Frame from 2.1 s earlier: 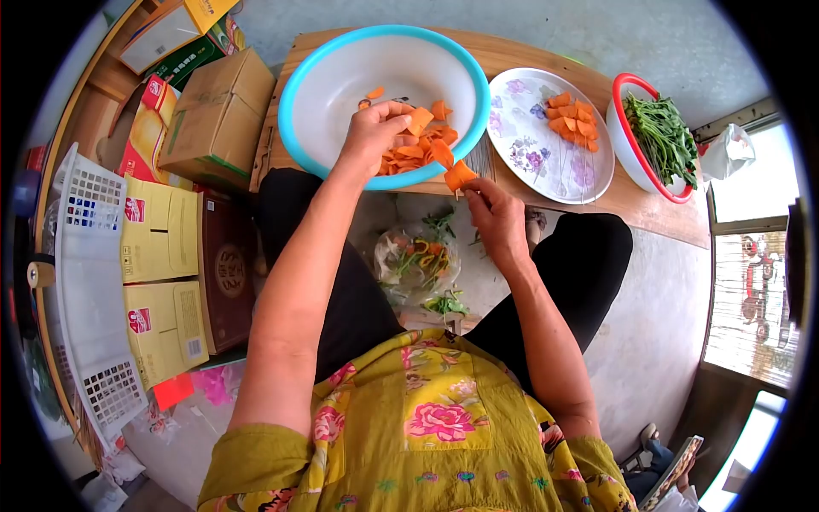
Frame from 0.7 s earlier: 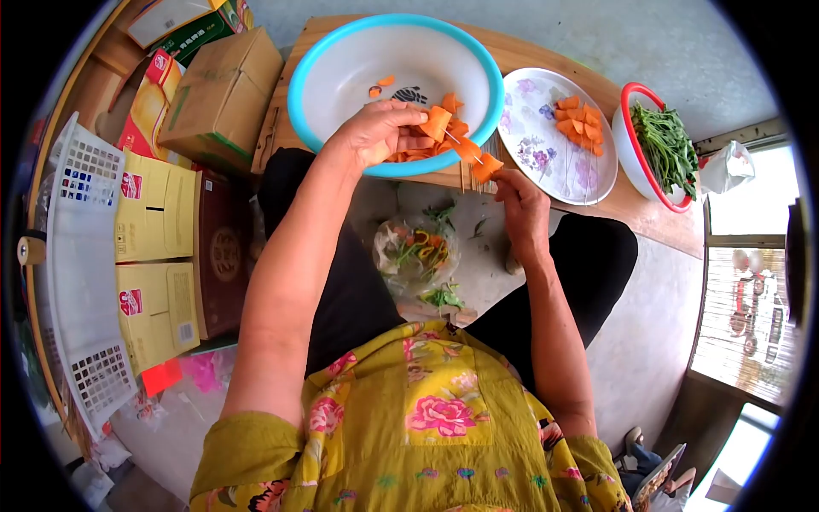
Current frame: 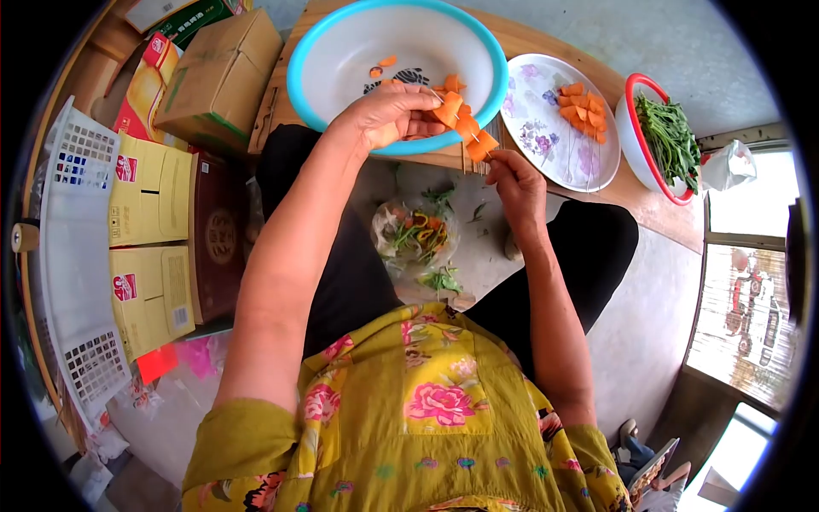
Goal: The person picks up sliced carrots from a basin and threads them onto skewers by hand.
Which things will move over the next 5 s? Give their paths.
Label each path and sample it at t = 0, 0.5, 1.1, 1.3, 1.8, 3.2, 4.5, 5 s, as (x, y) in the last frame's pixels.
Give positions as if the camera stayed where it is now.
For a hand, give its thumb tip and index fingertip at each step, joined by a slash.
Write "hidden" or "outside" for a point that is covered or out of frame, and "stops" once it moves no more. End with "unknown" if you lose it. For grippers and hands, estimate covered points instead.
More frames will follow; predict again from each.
metal skewer with carrot slices: (471, 136) (465, 124) (470, 133) (478, 127) (498, 128) (465, 144) stops
carrot slice: (448, 109) (450, 86) (460, 99) (468, 94) (492, 92) (452, 112) stops
left hand: (437, 99)/(443, 103) (440, 88)/(440, 92) (454, 99)/(456, 104) (434, 77)/(437, 82) (416, 110)/(416, 105) (420, 76)/(423, 74) (426, 80)/(432, 78) (418, 79)/(421, 83)
right hand: (496, 164)/(489, 156) (482, 166)/(475, 164) (484, 162)/(472, 165) (489, 158)/(477, 160) (507, 159)/(493, 161) (479, 172)/(468, 179) (477, 174)/(470, 175) (481, 176)/(475, 175)

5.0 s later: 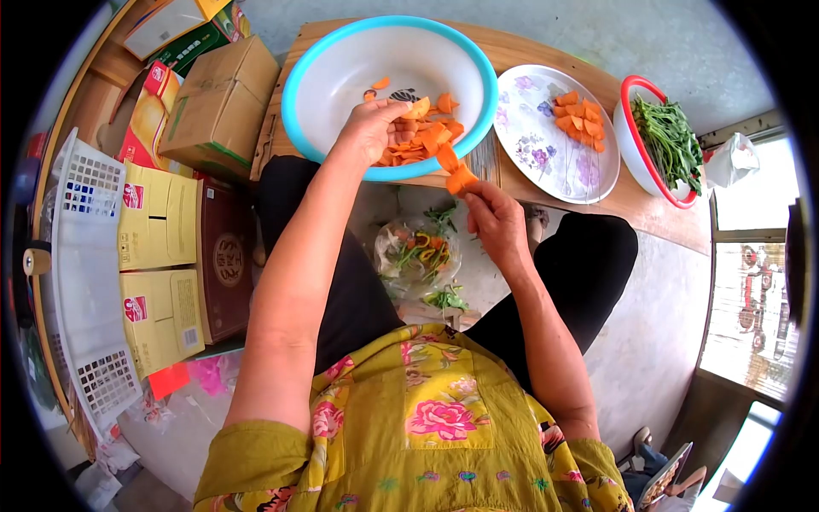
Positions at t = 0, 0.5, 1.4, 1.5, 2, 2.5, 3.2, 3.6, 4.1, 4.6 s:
metal skewer with carrot slices: (453, 166) (452, 166) (451, 165) (452, 164) (456, 164) (458, 160) (455, 162) (451, 155) stops

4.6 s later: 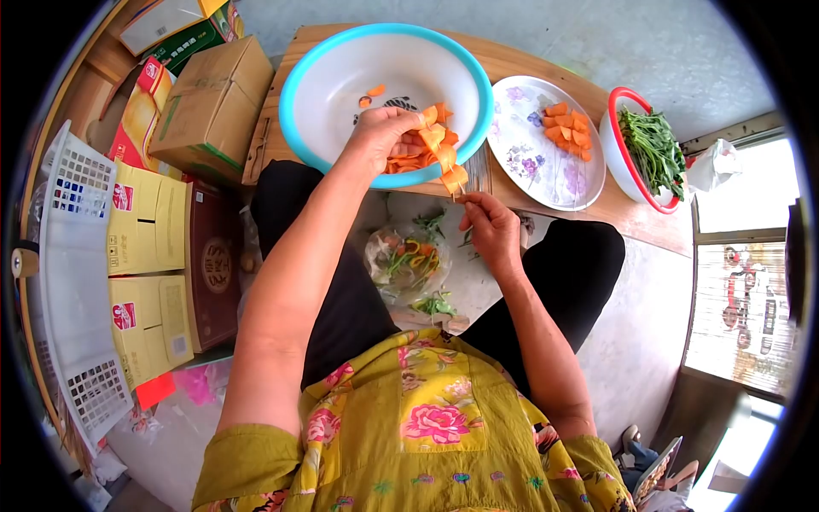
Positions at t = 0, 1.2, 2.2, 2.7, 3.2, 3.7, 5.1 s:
metal skewer with carrot slices: (447, 159) (579, 146) (570, 143) (570, 143) (570, 143) (570, 143) hidden
left hand: (420, 115)/(418, 121) (430, 117)/(433, 120) (436, 131)/(435, 130) (432, 131)/(431, 129) (430, 132)/(429, 130) (423, 128)/(422, 125) (416, 108)/(424, 111)
right hand: (470, 206)/(463, 202) (596, 170)/(590, 169) (538, 209)/(533, 212) (492, 205)/(490, 213) (483, 197)/(489, 204) (480, 199)/(485, 207) (476, 221)/(465, 221)

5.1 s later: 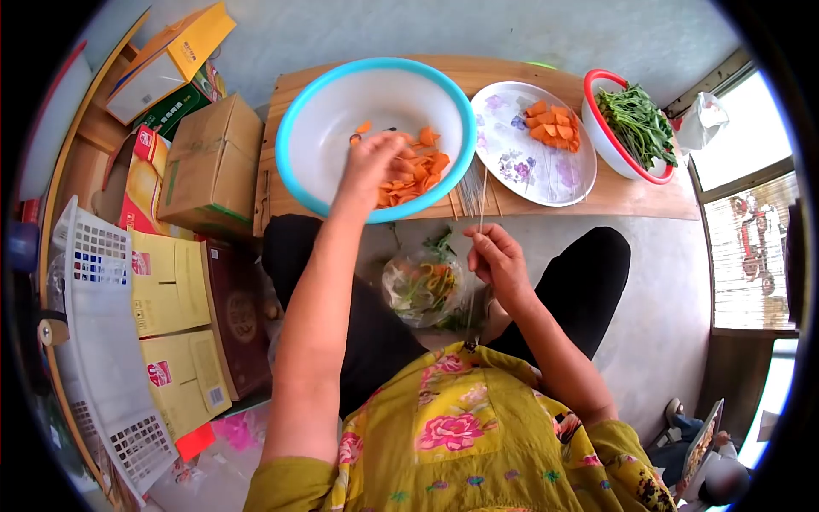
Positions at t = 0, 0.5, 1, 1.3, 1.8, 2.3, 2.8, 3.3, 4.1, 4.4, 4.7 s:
thin metal skewer: (481, 228) (498, 256) (490, 257) (473, 249) (446, 245) (446, 243) (447, 236) (453, 221) (454, 224) (456, 225) (461, 225)
carrot slice: hidden hidden (400, 173) (405, 163) (408, 171) (411, 175) (418, 174) (430, 185) (434, 191) (439, 194) (440, 193)
left hand: (401, 142)/(410, 143) (385, 186)/(378, 174) (392, 168)/(390, 153) (401, 164)/(403, 153) (402, 170)/(406, 163) (404, 174)/(407, 168) (408, 167)/(410, 165) (420, 176)/(421, 179) (422, 181)/(425, 185) (426, 185)/(429, 187) (425, 183)/(433, 187)
right hand: (478, 237)/(467, 238) (497, 257)/(487, 256) (491, 257)/(480, 259) (476, 245)/(462, 243) (447, 247)/(433, 240) (449, 247)/(435, 240) (448, 242)/(440, 232) (451, 226)/(444, 206) (463, 235)/(446, 207) stops

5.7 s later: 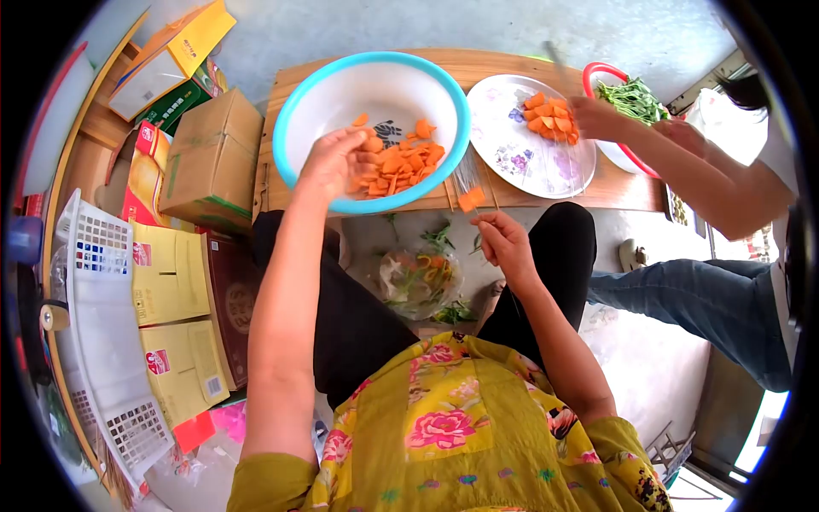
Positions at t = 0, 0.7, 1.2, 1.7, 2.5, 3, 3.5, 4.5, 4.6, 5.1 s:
thin metal skewer: (480, 218) (483, 223) (471, 229) (456, 228) (455, 232) (459, 230) (463, 230) stops
carrot slice: (471, 198) (476, 206) (462, 209) (447, 209) (446, 212) (449, 211) (457, 209) stops
carrot slice: hidden hidden (417, 162) (421, 170) (421, 176) (435, 186) (445, 184) (439, 177) stops
left hand: (365, 134)/(373, 136) (392, 164)/(386, 157) (411, 159)/(413, 152) (413, 166)/(418, 160) (420, 173)/(425, 169) (426, 180)/(432, 177) (434, 177)/(434, 179) (428, 170)/(430, 174) stops
right hand: (482, 224)/(471, 224) (487, 233)/(479, 232) (477, 236)/(466, 232) (461, 238)/(450, 235) (457, 241)/(450, 234) (461, 240)/(450, 234) (462, 238)/(458, 230) (464, 240)/(457, 227) (466, 240)/(460, 227) (471, 241)/(463, 226)

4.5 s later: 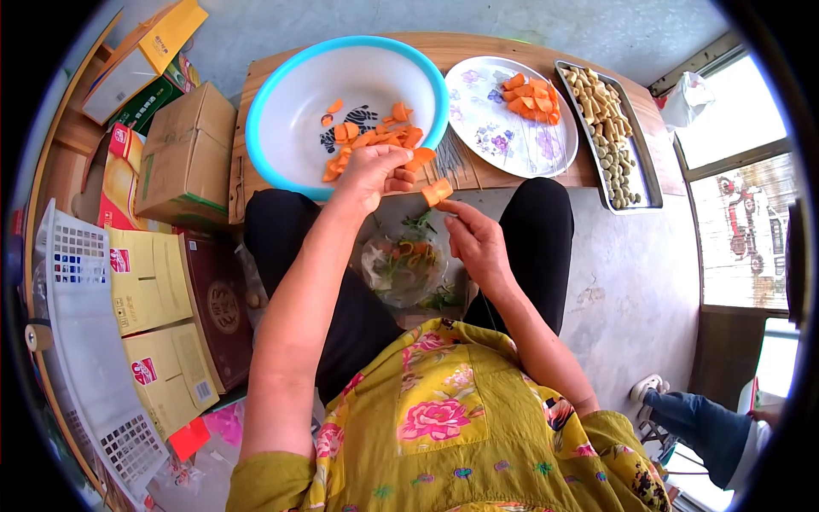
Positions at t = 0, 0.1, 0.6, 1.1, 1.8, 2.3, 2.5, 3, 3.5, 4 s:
thin metal skewer: (448, 212) (449, 212) (451, 211) (452, 209) (450, 205) (447, 201) (451, 200) (464, 200) (476, 199) (447, 213)
carrot slice: (436, 192) (438, 191) (441, 193) (443, 191) (441, 185) (439, 184) (444, 186) (459, 184) (473, 183) (438, 196)
carrot slice: (420, 159) (419, 158) (421, 160) (423, 161) (432, 169) (432, 169) (437, 171) (453, 170) (469, 169) (429, 182)
left hand: (408, 152)/(410, 157) (406, 151)/(409, 156) (408, 152)/(411, 153) (411, 152)/(414, 154) (420, 159)/(422, 162) (422, 159)/(422, 167) (414, 153)/(416, 160) (366, 132)/(364, 130) (367, 137)/(363, 139) (386, 142)/(390, 141)

